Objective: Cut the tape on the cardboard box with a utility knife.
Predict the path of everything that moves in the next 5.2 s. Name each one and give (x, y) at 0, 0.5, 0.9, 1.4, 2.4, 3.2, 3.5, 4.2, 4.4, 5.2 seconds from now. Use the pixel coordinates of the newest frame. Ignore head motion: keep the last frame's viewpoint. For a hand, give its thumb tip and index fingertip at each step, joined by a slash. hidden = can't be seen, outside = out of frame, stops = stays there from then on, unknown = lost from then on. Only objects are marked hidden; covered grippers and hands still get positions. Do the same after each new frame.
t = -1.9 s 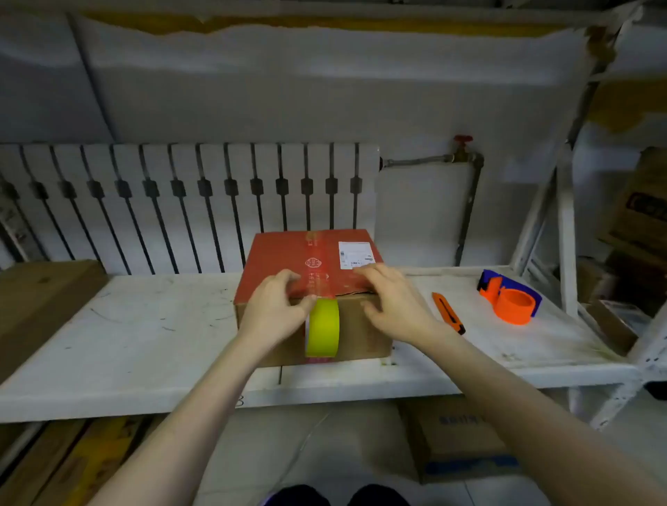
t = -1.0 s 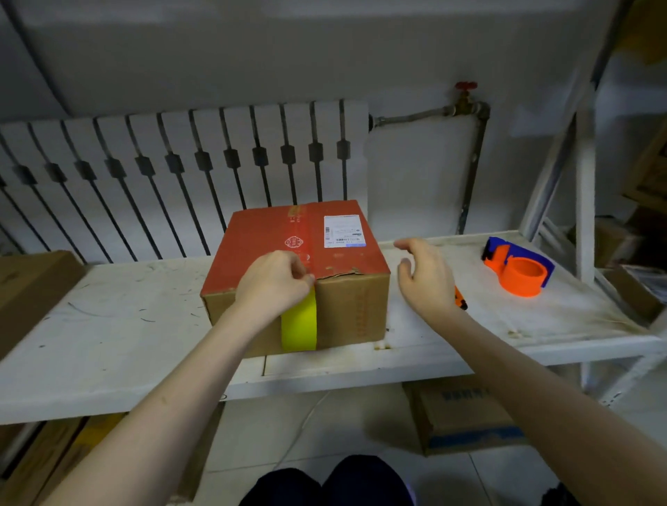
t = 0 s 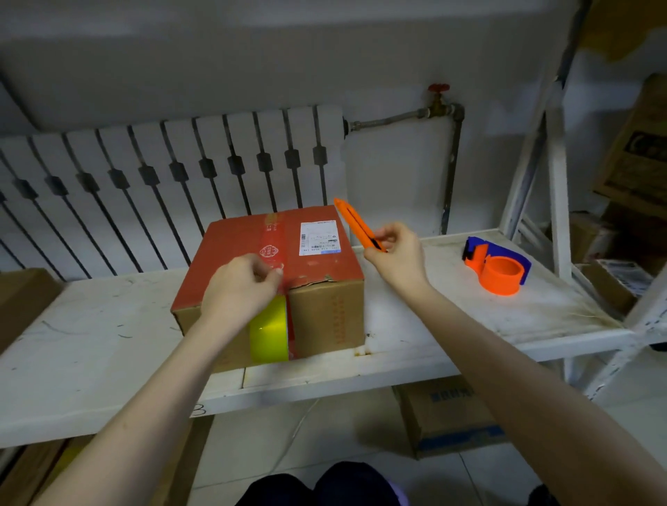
yellow tape roll: (270, 330) (270, 330) (265, 336) (276, 366) (279, 365) (277, 360) (279, 361) (277, 365) (277, 363) (268, 366)
orange utility knife: (360, 226) (313, 257) (313, 257) (313, 257) (310, 259) (312, 269) (307, 279) (319, 309) (319, 311) (306, 255)
left hand: (283, 264)/(272, 275) (274, 299)/(267, 311) (267, 319)/(273, 343) (282, 345)/(270, 331) (269, 327)/(268, 334) (270, 327)/(250, 320) (274, 335)/(264, 337) (269, 329)/(267, 334) (269, 325)/(266, 333) (266, 326)/(262, 332)
right hand: (366, 251)/(374, 238) (300, 284)/(275, 279) (296, 292)/(275, 289) (301, 300)/(273, 283) (305, 262)/(309, 262) (318, 273)/(313, 284) (314, 279)/(316, 294) (327, 313)/(320, 291) (325, 312)/(322, 294) (302, 268)/(297, 238)

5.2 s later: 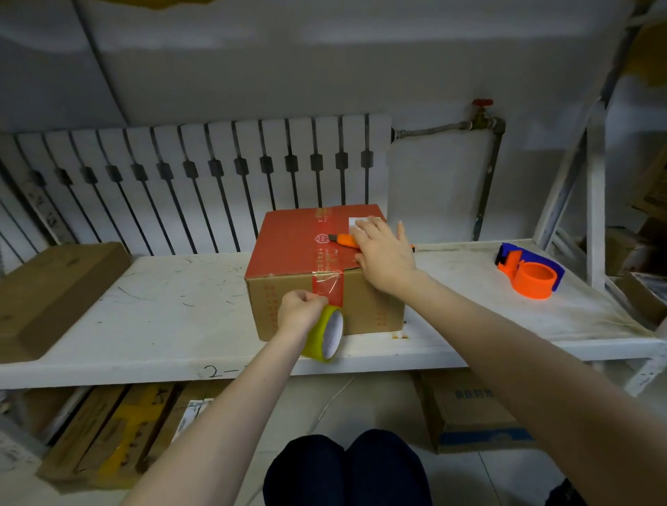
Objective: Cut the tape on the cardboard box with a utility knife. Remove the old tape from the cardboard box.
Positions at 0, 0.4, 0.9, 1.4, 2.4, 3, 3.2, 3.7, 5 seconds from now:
yellow tape roll: (324, 333) (313, 341) (301, 238) (284, 240) stops
left hand: (323, 299)/(320, 304) (310, 305)/(310, 312) (311, 217)/(305, 219) (308, 246)/(308, 239) (318, 275)/(310, 270) (307, 293)/(305, 277) (315, 283)/(306, 275) (315, 292)/(308, 274) (319, 278)/(316, 261)
right hand: (357, 253)/(353, 227) (344, 268)/(329, 269) (351, 279)/(330, 266) (349, 277)/(332, 265) (328, 274)/(334, 260) (313, 280)/(338, 265) (322, 294)/(340, 267) (328, 288)/(336, 263) (320, 288)/(326, 262)

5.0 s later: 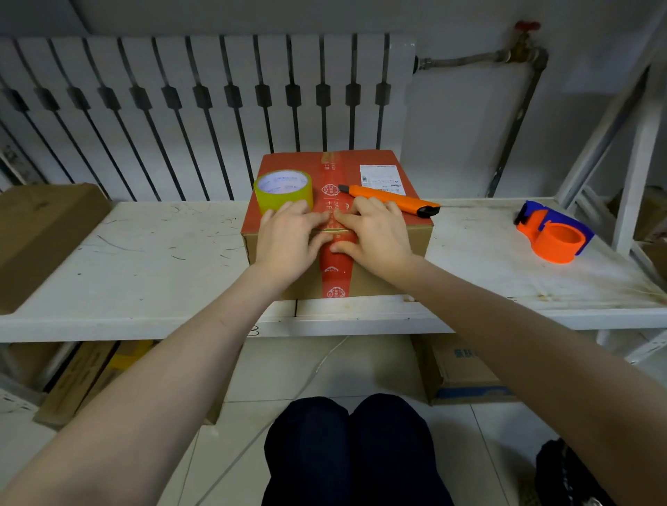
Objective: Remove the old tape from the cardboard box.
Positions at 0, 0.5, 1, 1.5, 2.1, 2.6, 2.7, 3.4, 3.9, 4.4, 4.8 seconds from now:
left hand: (330, 234)/(326, 214) (334, 231)/(329, 214) (326, 249)/(325, 217) (316, 245)/(326, 216) (330, 246)/(326, 222) (328, 239)/(325, 220) (329, 238)/(324, 220) (333, 231)/(327, 212) (335, 244)/(327, 210) (333, 254)/(326, 215) (327, 253)/(326, 209)
right hand: (330, 246)/(337, 215) (328, 228)/(332, 222) (341, 239)/(332, 219) (332, 256)/(339, 222) (344, 233)/(338, 219) (342, 232)/(337, 216) (342, 244)/(335, 202) (335, 232)/(342, 219) (341, 237)/(342, 217) (336, 246)/(349, 223) (342, 248)/(344, 217)

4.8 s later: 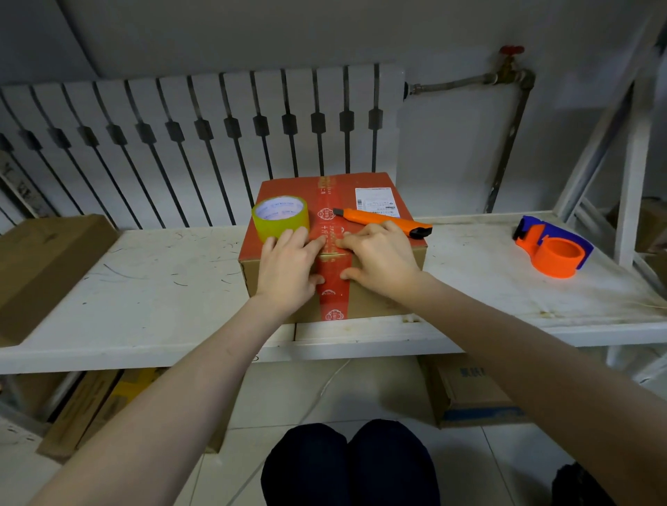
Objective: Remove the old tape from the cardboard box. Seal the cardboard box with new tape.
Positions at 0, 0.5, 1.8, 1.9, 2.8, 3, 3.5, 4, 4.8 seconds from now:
yellow tape roll: (281, 217) (281, 217) (352, 194) (354, 197) (364, 225) (362, 224) (355, 229) (355, 229) (380, 228)
left hand: (323, 276)/(321, 234) (319, 268)/(325, 230) (363, 215)/(361, 213) (363, 218)/(363, 216) (376, 251)/(371, 256) (374, 250)/(369, 257) (367, 260)/(370, 270) (370, 259)/(385, 264) (387, 251)/(390, 244)
right hand: (337, 271)/(338, 241) (343, 270)/(336, 240) (354, 195)/(360, 160) (357, 198)/(363, 168) (367, 238)/(377, 206) (370, 240)/(381, 233) (376, 249)/(381, 231) (383, 254)/(384, 233) (397, 211)/(379, 238)

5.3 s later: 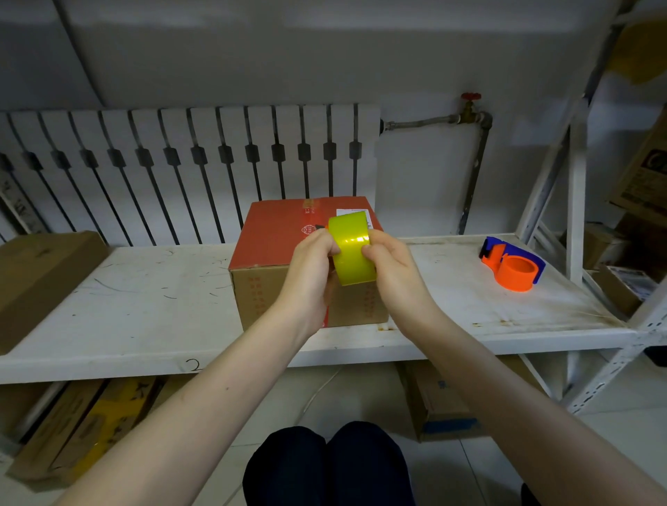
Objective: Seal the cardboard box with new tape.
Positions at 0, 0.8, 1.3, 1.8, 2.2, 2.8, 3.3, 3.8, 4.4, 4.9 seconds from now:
left hand: (339, 253)/(347, 237) (346, 241)/(356, 229) (347, 247)/(359, 227) (345, 241)/(346, 225) (377, 273)/(380, 241) (365, 263)/(360, 241) (368, 264)/(369, 247) (362, 267)/(360, 246) (376, 273)/(372, 235) (363, 264)/(356, 234)
right hand: (365, 241)/(346, 236) (369, 242)/(350, 230) (370, 236)/(352, 226) (366, 233)/(363, 228) (379, 228)/(370, 227) (385, 232)/(384, 232) (389, 239)/(389, 237) (381, 242)/(381, 242) (393, 233)/(391, 236) (371, 263)/(367, 271)

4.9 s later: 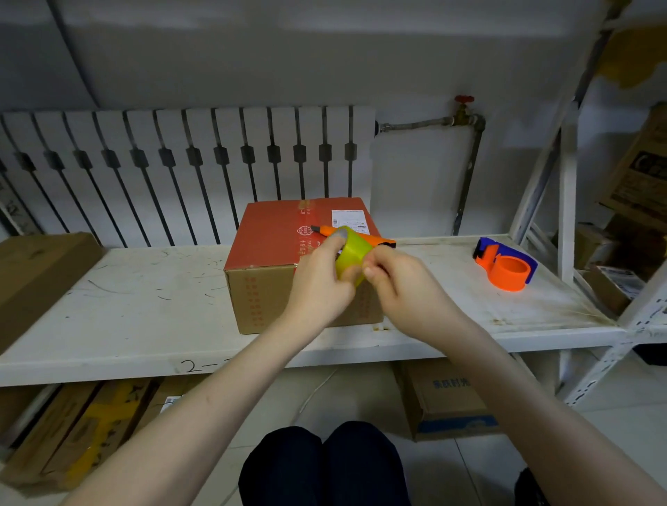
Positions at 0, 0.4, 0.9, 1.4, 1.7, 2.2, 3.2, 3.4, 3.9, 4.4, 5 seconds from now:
yellow tape roll: (351, 256) (350, 267) (364, 268) (345, 260) (348, 247) (354, 245) (354, 268) (376, 276) (421, 283) (439, 280) (448, 297)
left hand: (358, 264)/(351, 234) (362, 262)/(355, 247) (381, 290)/(365, 249) (356, 273)/(357, 248) (368, 256)/(352, 230) (369, 265)/(353, 227) (370, 276)/(354, 244) (389, 283)/(378, 255) (432, 288)/(419, 264) (450, 290)/(441, 265) (461, 301)/(454, 283)
right hand: (365, 263)/(361, 271) (382, 234)/(377, 240) (379, 234)/(397, 223) (350, 277)/(361, 267) (365, 242)/(382, 222) (365, 232)/(382, 227) (402, 251)/(412, 233) (379, 281)/(382, 249) (442, 271)/(444, 266) (458, 278)/(459, 281) (465, 283)/(468, 261)

